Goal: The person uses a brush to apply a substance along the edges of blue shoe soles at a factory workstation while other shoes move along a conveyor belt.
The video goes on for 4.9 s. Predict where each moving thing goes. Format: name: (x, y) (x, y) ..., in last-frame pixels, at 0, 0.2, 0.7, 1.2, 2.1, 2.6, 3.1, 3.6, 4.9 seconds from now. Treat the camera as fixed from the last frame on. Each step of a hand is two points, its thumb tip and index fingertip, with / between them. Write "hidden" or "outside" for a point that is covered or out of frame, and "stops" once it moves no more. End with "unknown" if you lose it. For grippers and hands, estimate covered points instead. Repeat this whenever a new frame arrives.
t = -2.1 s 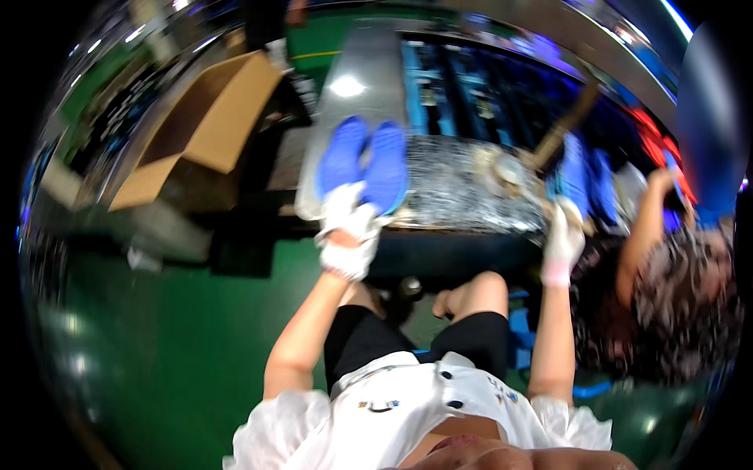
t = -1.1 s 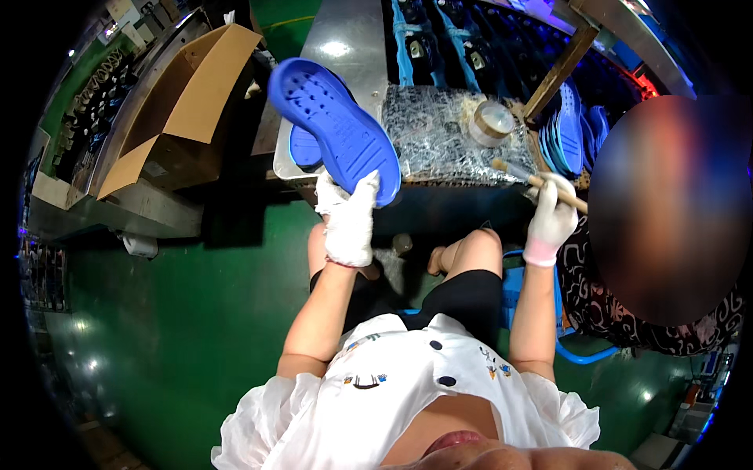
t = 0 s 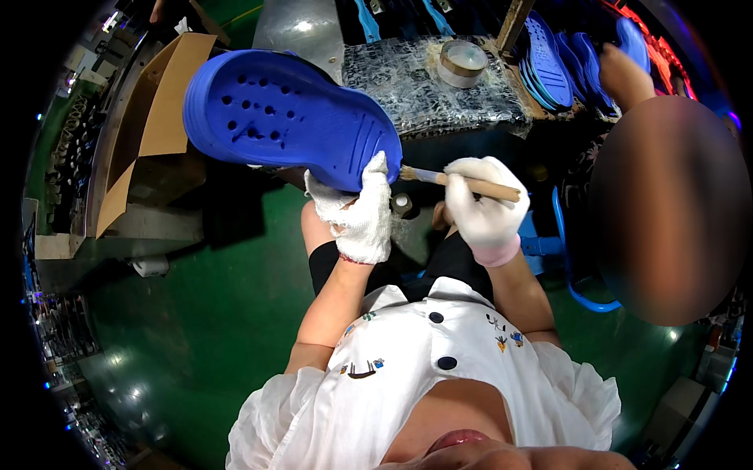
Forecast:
blue shoe sole: (292, 121) (295, 120) (324, 79) (585, 67) (549, 62) stops
blue shoe sole: (274, 110) (274, 110) (274, 110) (274, 110) (274, 110) (258, 113) (215, 132) (298, 147) (300, 151)
wooden-handled glue brush: (459, 182) (460, 185) (476, 184) (447, 196) (445, 190) (458, 188) (468, 180) (458, 184) (468, 189)
left hand: (379, 154)/(327, 144) (380, 154)/(324, 146) (383, 114)/(362, 103) (600, 106)/(586, 108) (382, 39)/(367, 30) (246, 123)/(256, 136) (269, 133)/(251, 133) (368, 170)/(323, 155) (369, 167)/(328, 158)
right hand: (450, 181)/(456, 179) (452, 179)/(456, 177) (479, 181)/(474, 181) (447, 190)/(448, 196) (450, 183)/(447, 189) (459, 179)/(457, 185) (473, 174)/(469, 171) (452, 185)/(456, 174) (454, 191)/(460, 184)

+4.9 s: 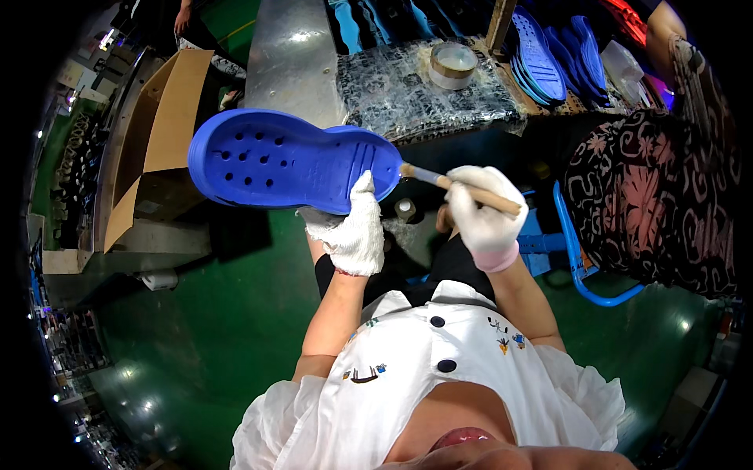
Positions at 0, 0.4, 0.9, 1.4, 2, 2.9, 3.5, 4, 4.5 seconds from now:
blue shoe sole: (295, 162) (268, 158) (284, 124) (548, 68) (562, 51) (550, 58) stops
wooden-handled glue brush: (460, 188) (473, 176) (445, 202) hidden hidden hidden hidden hidden hidden
left hand: (363, 173)/(323, 167) (315, 159)/(297, 159) (298, 141)/(314, 144) (538, 101)/(528, 108) (552, 116)/(552, 88) (412, 224)/(409, 217) (429, 219)/(425, 220) (426, 218)/(424, 220) (428, 216)/(424, 212)
right hand: (446, 191)/(451, 183) (472, 175)/(472, 170) (446, 194)/(448, 202) (438, 197)/(443, 199) (439, 194)/(441, 199) (431, 194)/(427, 189) (423, 199)/(421, 193) stops

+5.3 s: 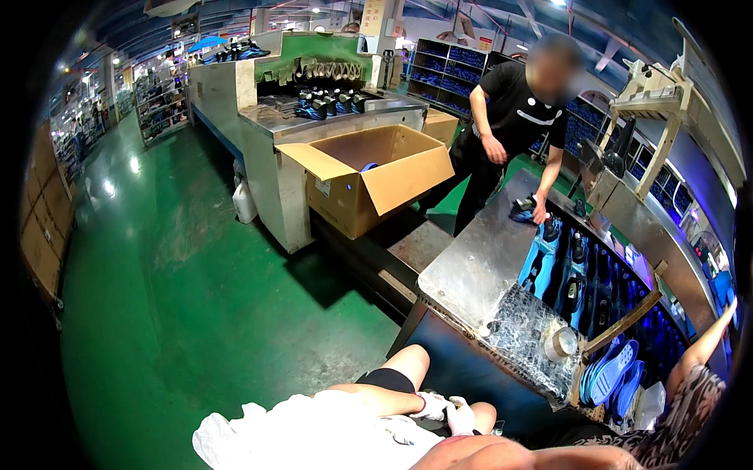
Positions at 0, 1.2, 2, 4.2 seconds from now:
left hand: (442, 419)/(442, 415) (416, 410)/(414, 403) (422, 412)/(419, 410) (428, 414)/(422, 411)

